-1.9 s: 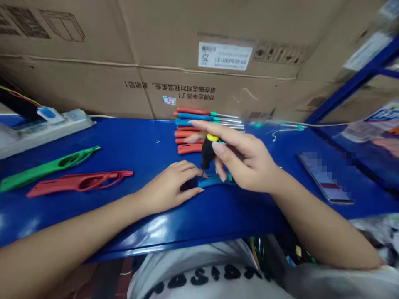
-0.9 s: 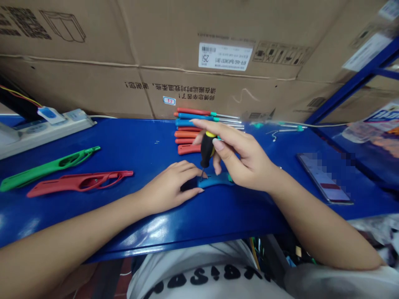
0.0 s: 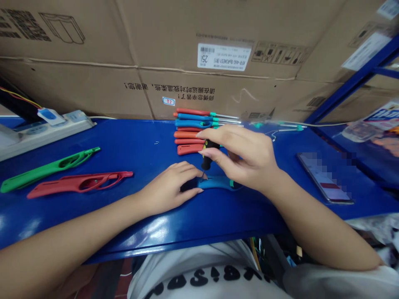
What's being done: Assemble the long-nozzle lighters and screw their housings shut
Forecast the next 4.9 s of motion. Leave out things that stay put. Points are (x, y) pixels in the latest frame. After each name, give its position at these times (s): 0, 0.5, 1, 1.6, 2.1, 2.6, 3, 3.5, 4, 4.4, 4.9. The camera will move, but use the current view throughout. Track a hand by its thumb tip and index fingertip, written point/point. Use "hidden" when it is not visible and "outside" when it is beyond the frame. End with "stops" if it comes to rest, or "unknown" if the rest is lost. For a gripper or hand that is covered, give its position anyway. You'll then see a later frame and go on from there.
black and yellow screwdriver: (209, 153) (209, 160) (277, 112) (257, 138) (257, 141) (259, 138) (257, 132) (261, 141) stops
blue long-nozzle lighter: (217, 183) (211, 183) (214, 175) (208, 107) (206, 108) stops
red lighter housing half: (78, 187) (78, 187) (78, 187) (78, 187) (78, 187) (78, 187) (59, 194) (164, 182) (155, 195) (203, 188) (213, 169)
red lighter housing half: (87, 178) (87, 178) (87, 178) (87, 178) (87, 178) (87, 178) (75, 186) (192, 172) (194, 168) (207, 170) (219, 183)
left hand: (203, 190)/(208, 180) (202, 190)/(207, 180) (193, 184)/(199, 173) (189, 108)/(193, 105) (190, 106)/(192, 108) (166, 131)/(166, 123) (93, 187)/(104, 182) (200, 189)/(207, 163) (139, 198)/(151, 194) (184, 179)/(190, 186) (200, 161)/(199, 155)
right hand: (206, 151)/(195, 141) (199, 165)/(194, 150) (276, 104)/(273, 103) (258, 146)/(254, 138) (258, 147)/(252, 140) (255, 141)/(253, 138) (248, 130)/(247, 133) (214, 159)/(211, 159) (209, 178)/(214, 176) (224, 181)/(229, 177) (216, 170)/(215, 169)

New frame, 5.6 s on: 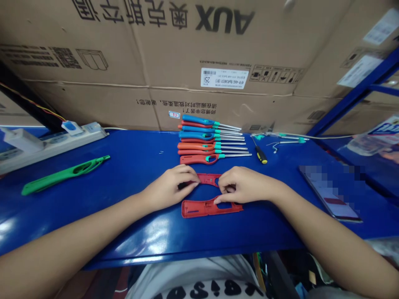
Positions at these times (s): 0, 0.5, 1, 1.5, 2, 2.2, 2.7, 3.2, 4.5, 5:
red lighter housing half: (209, 208) (208, 203) (205, 196) (201, 195) (194, 194) (190, 191) (190, 192) stops
red lighter housing half: (208, 179) (197, 174) stops
metal nozzle with wires and teal tip: (289, 142) (289, 143) (289, 144) (284, 146) (281, 131) (273, 127) (220, 163) (217, 163) (218, 190) (216, 190)
left hand: (198, 183)/(202, 185) (204, 210)/(207, 196) (198, 200)/(198, 195) (195, 199)/(189, 193) (187, 199)/(181, 194) (183, 198)/(175, 195) (198, 188)/(197, 165) (195, 183)/(197, 165) (189, 188)/(193, 190) (188, 190)/(192, 193)
right hand: (216, 205)/(231, 199) (271, 142)/(273, 137) (268, 145)/(271, 142) (273, 149)/(278, 146) (282, 131)/(282, 130) (268, 127)/(265, 129) (221, 166)/(216, 162) (224, 170)/(211, 163) (222, 192)/(221, 194) (221, 190)/(222, 194)

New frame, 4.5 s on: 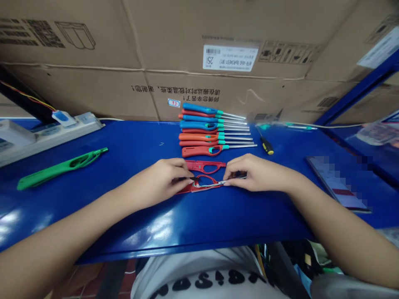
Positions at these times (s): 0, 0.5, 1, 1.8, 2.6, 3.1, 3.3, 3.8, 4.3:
left hand: (192, 180)/(197, 182) (191, 183)/(196, 186) (192, 183)/(195, 186) (195, 183)/(198, 186) (196, 182)/(197, 185) (197, 181)/(197, 182) (197, 184)/(196, 186) (196, 189)/(197, 190) (197, 189)/(200, 188)
right hand: (227, 184)/(226, 186) (226, 183)/(226, 186) (226, 183)/(231, 186) (227, 183)/(234, 187) (224, 188)/(226, 188) (214, 189)/(210, 187) (215, 189)/(211, 189) (216, 190)/(215, 188) (214, 190)/(215, 186)

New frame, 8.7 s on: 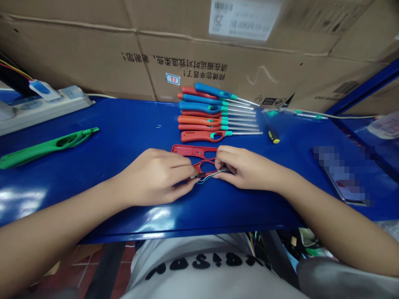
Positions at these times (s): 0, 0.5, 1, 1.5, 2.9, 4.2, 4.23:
left hand: (196, 179)/(195, 178) (195, 178)/(195, 177) (195, 179)/(194, 178) (195, 178)/(194, 178) (196, 179)/(194, 178) (191, 169)/(195, 174) (190, 169)/(195, 175)

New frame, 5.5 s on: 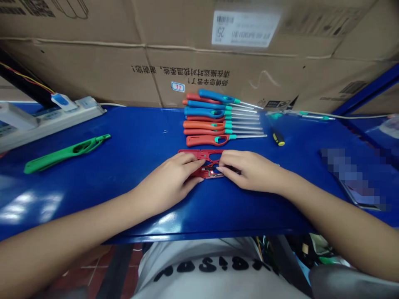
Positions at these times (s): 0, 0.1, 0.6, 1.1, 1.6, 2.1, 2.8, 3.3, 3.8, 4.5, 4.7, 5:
metal nozzle with wires and teal tip: (231, 169) (232, 168) (232, 168) (231, 172) (232, 173) (231, 174) (233, 175) (234, 175) (237, 176) (250, 168) stops
small teal lighter part: (276, 115) (276, 115) (276, 115) (276, 115) (276, 115) (276, 115) (276, 115) (276, 115) (276, 115) (275, 114) (275, 114) (286, 118)
left hand: (201, 177)/(208, 164) (203, 178)/(209, 165) (206, 178)/(211, 172) (203, 178)/(213, 170) (199, 180)/(217, 176) (201, 182)/(214, 176) (200, 184)/(211, 176) (205, 181)/(214, 178) (200, 183)/(216, 178) (199, 179)/(215, 175) stops
right hand: (220, 170)/(223, 174) (219, 169)/(223, 173) (218, 168)/(219, 172) (224, 182)/(222, 177) (225, 178)/(222, 176) (222, 178)/(223, 179) (224, 178)/(223, 179) stops

